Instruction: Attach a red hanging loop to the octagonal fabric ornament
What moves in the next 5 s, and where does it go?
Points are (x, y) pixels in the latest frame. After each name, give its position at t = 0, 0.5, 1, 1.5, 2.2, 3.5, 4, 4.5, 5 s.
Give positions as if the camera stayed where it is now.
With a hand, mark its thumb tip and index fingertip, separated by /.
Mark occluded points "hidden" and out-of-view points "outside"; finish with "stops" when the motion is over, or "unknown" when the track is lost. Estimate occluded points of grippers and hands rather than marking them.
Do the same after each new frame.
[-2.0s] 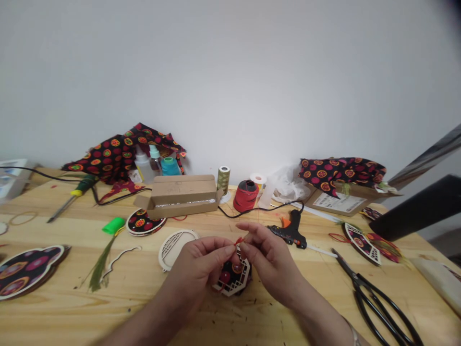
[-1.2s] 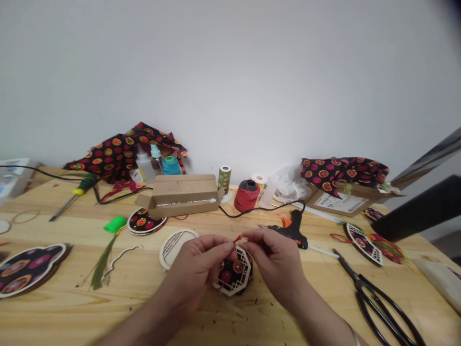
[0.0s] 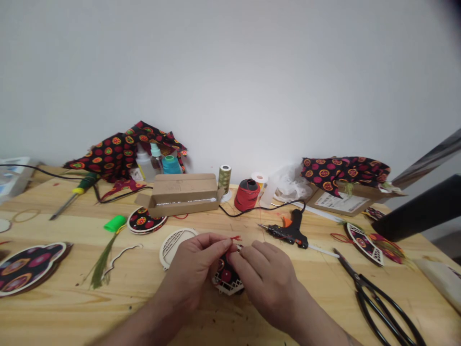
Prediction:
red cord loop: (235, 239) (237, 245) (239, 252) (240, 252) (239, 250) (233, 239) (232, 238) (235, 249) (241, 247)
left hand: (237, 240)/(234, 244) (247, 261)/(247, 266) (239, 251)/(238, 266) (242, 251)/(241, 261) (244, 253)/(245, 264) (233, 243)/(235, 246) (231, 241)/(233, 246) (241, 255)/(248, 267) (240, 253)/(242, 261)
right hand: (238, 265)/(231, 263) (244, 252)/(239, 263) (240, 253)/(240, 248) (240, 249)/(239, 251) (245, 248)/(244, 255) (238, 252)/(239, 264) (237, 258)/(237, 272) (241, 268)/(234, 268) (246, 247)/(241, 256)

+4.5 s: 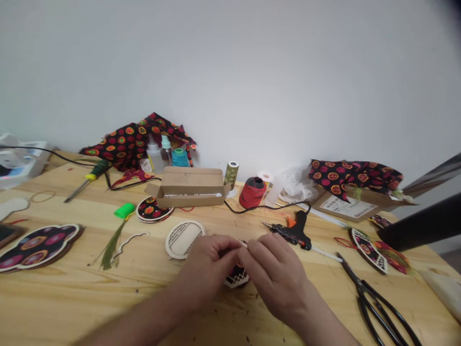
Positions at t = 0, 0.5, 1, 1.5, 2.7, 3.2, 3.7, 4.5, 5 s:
red cord loop: (241, 243) (247, 242) (239, 231) (240, 233) (236, 225) (233, 225) (234, 223) (231, 221) (230, 221)
large black scissors: (370, 297) (370, 297) (370, 297) (370, 297) (370, 297) (372, 298) (374, 299) (272, 270) (268, 265)
left hand: (246, 250)/(253, 262) (245, 248)/(247, 255) (239, 237)/(240, 244) (238, 237)/(239, 245) (236, 229)/(238, 234) (234, 227)/(233, 232) (235, 227)/(233, 232) (231, 226)/(231, 231) (229, 226)/(229, 230)
right hand: (247, 262)/(239, 262) (251, 243)/(246, 251) (245, 255)/(238, 262) (245, 259)/(244, 273) (245, 247)/(237, 253) (338, 268)/(328, 257) (385, 311)/(372, 300) (273, 281)/(270, 256) (266, 267)/(270, 264)

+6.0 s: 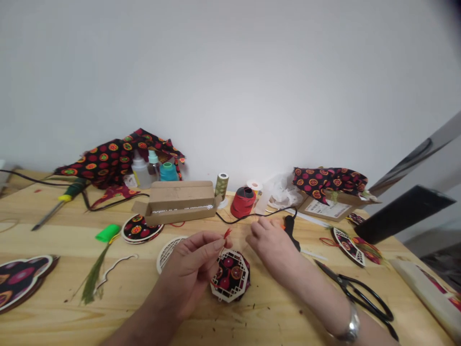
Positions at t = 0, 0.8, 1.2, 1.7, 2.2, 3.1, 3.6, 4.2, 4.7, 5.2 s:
red cord loop: (227, 235) (228, 236) (227, 237) (243, 259) (235, 246) (232, 244) (232, 242) (236, 245) stops
left hand: (228, 240)/(227, 245) (228, 239)/(226, 244) (231, 243)/(228, 247) (243, 265)/(242, 271) (237, 250)/(235, 256) (235, 246)/(232, 250) (233, 246)/(232, 252) (236, 249)/(235, 256) (236, 248)/(236, 253) (238, 249)/(236, 252)
right hand: (253, 241)/(252, 245) (220, 277)/(212, 271) (235, 267)/(228, 267) (242, 247)/(246, 251) (245, 243)/(241, 248) (244, 252)/(238, 249) (246, 258)/(238, 247) (244, 256)/(235, 263) (243, 253)/(241, 259) (241, 256)/(244, 264)

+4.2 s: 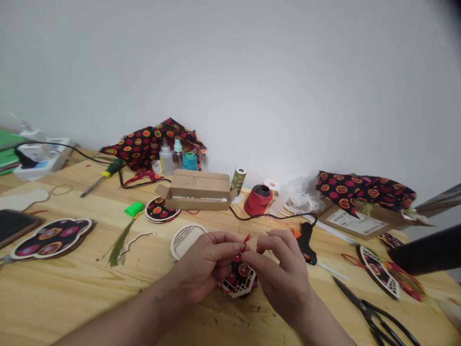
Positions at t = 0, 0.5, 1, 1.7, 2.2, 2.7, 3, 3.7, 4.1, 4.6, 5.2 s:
right hand: (255, 254)/(245, 259) (254, 250)/(252, 256) (251, 253)/(253, 262) (252, 250)/(252, 258) (255, 250)/(253, 259) (255, 245)/(252, 251) (255, 248)/(250, 250) (255, 247)/(249, 247) (254, 249)/(249, 246) (251, 247)/(249, 251) (254, 246)/(249, 251)

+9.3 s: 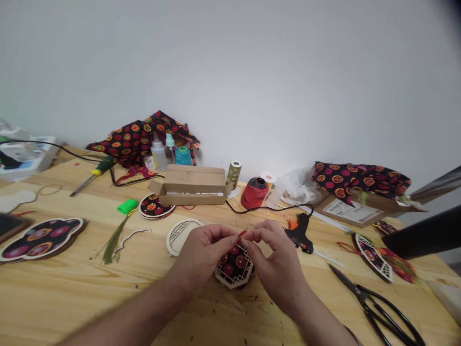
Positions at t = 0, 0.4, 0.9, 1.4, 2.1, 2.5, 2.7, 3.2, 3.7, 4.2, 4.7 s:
right hand: (247, 239)/(245, 245) (246, 240)/(242, 245) (246, 241)/(242, 245) (249, 240)/(246, 227) (247, 243)/(239, 240) (247, 242)/(236, 241) (248, 242)/(237, 243) (247, 244)/(239, 243) (248, 244)/(235, 241) (242, 252)/(234, 239) (251, 236)/(250, 229)

